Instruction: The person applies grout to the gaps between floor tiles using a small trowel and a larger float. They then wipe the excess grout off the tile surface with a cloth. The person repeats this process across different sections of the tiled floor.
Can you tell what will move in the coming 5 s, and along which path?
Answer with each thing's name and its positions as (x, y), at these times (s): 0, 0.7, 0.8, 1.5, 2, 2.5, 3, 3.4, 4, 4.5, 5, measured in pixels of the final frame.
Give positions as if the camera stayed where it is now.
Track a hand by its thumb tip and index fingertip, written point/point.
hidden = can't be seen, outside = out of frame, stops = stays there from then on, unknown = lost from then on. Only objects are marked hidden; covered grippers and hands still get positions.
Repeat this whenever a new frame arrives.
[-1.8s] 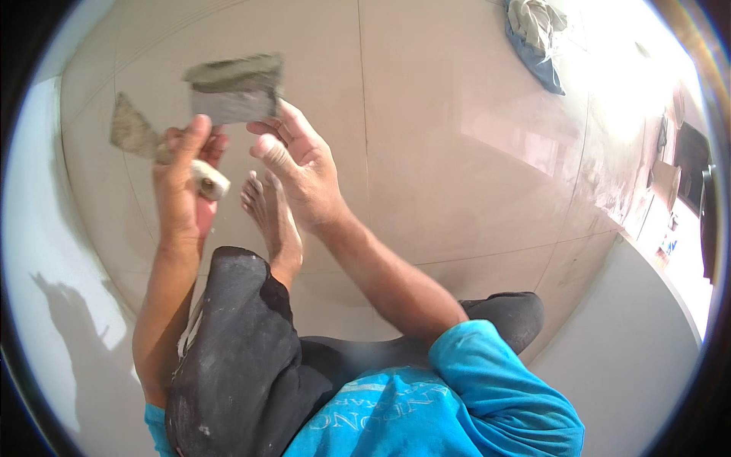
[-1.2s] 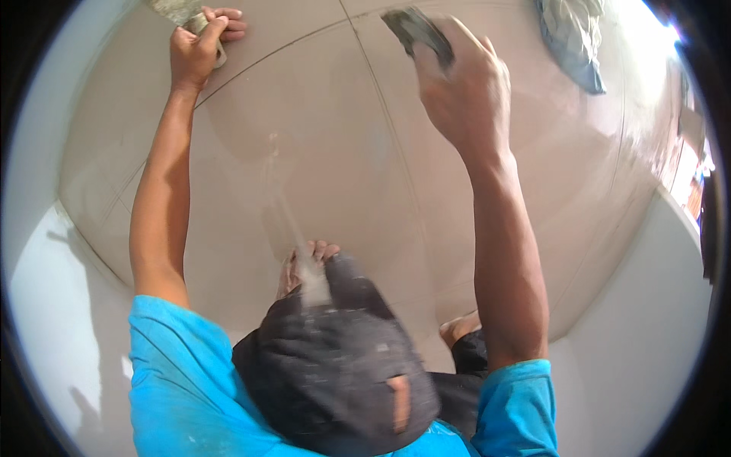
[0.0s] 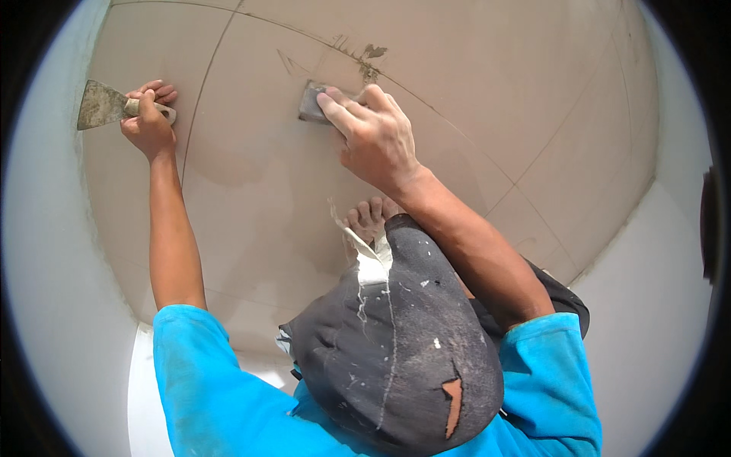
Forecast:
putty knife with white handle: (121, 106) (121, 108) (118, 107) (117, 111) (114, 113) (109, 114) (108, 112) (107, 112) (120, 111) (136, 109) (140, 110)
flat rectangular grout spreader: (322, 104) (453, 128) (436, 91) (343, 42) (468, 161) (434, 130) (527, 195) (516, 175) (403, 73) (368, 88) (376, 63)
left hand: (151, 93)/(149, 94) (152, 92)/(148, 93) (149, 91)/(147, 91) (149, 93)/(149, 92) (140, 98)/(144, 94) (135, 100)/(142, 96) (131, 98)/(138, 98) (131, 94)/(140, 91) (150, 92)/(159, 86) (164, 93)/(169, 92) (168, 98)/(168, 93)
right hand: (351, 107)/(327, 88) (472, 137)/(459, 115) (450, 127)/(446, 103) (361, 84)/(363, 72) (478, 185)/(492, 164) (437, 158)/(446, 136) (513, 198)/(522, 191) (505, 185)/(503, 192) (406, 95)/(411, 106) (365, 119)/(381, 91) outside

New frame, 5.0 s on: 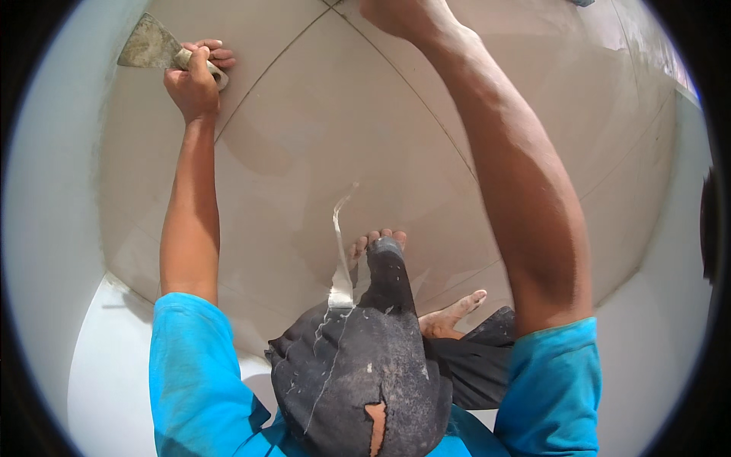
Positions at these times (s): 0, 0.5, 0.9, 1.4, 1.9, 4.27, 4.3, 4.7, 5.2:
putty knife with white handle: (174, 54) (255, 86) (265, 77) (204, 98) (179, 76) (213, 97) (211, 96) (203, 108) (224, 129)
flat rectangular grout spreader: (396, 69) (414, 44) (344, 25) (257, 35) (232, 20) (269, 41) (266, 42) (254, 58) (251, 85)
blue and white cloth: hidden outside outside outside (625, 263) (651, 108) (642, 113) (506, 82) hidden
left hand: (203, 51)/(204, 47) (320, 81)/(291, 87) (335, 63)/(306, 75) (241, 70)/(224, 89) (217, 48)/(199, 62) (250, 70)/(234, 83) (249, 70)/(233, 83) (233, 83)/(224, 97) (240, 103)/(239, 120)
right hand: outside (430, 55)/(425, 39) (392, 9)/(399, 6) (630, 14)/(631, 19) (649, 291)/(651, 284) (643, 101)/(648, 83) (635, 113)/(640, 92) (449, 124)/(425, 109) outside

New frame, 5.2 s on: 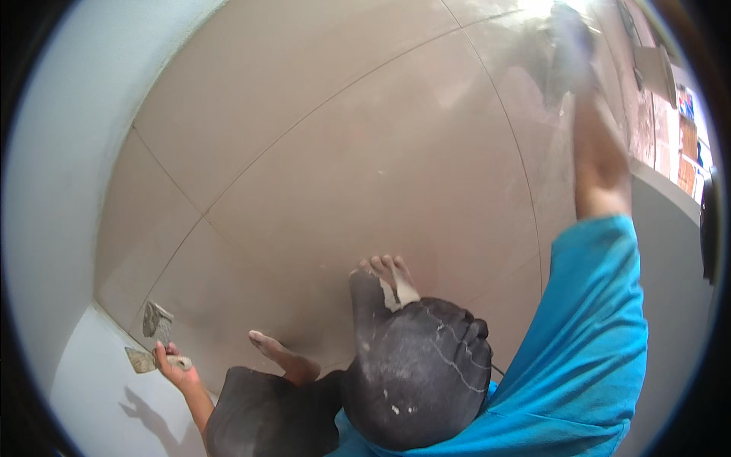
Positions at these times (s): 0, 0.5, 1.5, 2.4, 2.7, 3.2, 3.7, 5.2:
putty knife with white handle: (153, 361) (153, 358) (158, 382) (151, 374) (142, 360) (141, 358) (126, 348) (182, 267)
flat rectangular grout spreader: (158, 322) (152, 317) (160, 348) (149, 340) (142, 322) (145, 321) (129, 300) (222, 206)
blue and white cloth: (569, 46) (209, 58) outside outside (207, 212) (561, 43) (313, 235) (522, 99)
left hand: (155, 344)/(159, 349) (151, 347)/(153, 348) (159, 368)/(160, 368) (153, 365)/(153, 359) (143, 348)/(143, 340) (142, 343)/(142, 340) (129, 331)/(129, 324) (201, 246)/(193, 246)
right hand: (542, 24)/(547, 15) (221, 88)/(198, 76) outside outside (211, 242)/(196, 243) (543, 20)/(548, 7) (321, 240)/(302, 237) (455, 110)/(466, 88)

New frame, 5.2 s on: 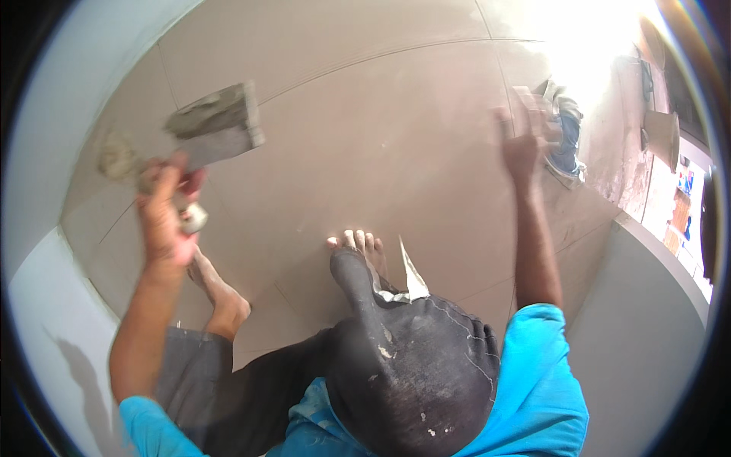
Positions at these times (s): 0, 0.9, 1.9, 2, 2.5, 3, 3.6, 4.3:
putty knife with white handle: (143, 177) (328, 134) (324, 133) (323, 134) (317, 122) (317, 123) (284, 90) (145, 174)
flat rectangular grout spreader: (217, 126) (427, 78) (405, 101) (402, 104) (419, 72) (363, 108) (413, 101) (507, 73)
left hand: (174, 160)/(166, 160) (327, 149)/(329, 161) (322, 146)/(321, 165) (322, 146)/(319, 166) (312, 136)/(325, 150) (308, 130)/(324, 149) (275, 116)/(280, 98) (148, 187)/(155, 176)
right hand: (497, 118)/(514, 98) (439, 103)/(454, 76) (419, 123)/(421, 98) (418, 123)/(416, 98) (428, 94)/(431, 66) (375, 117)/(374, 89) (427, 109)/(418, 81) (512, 70)/(513, 63)

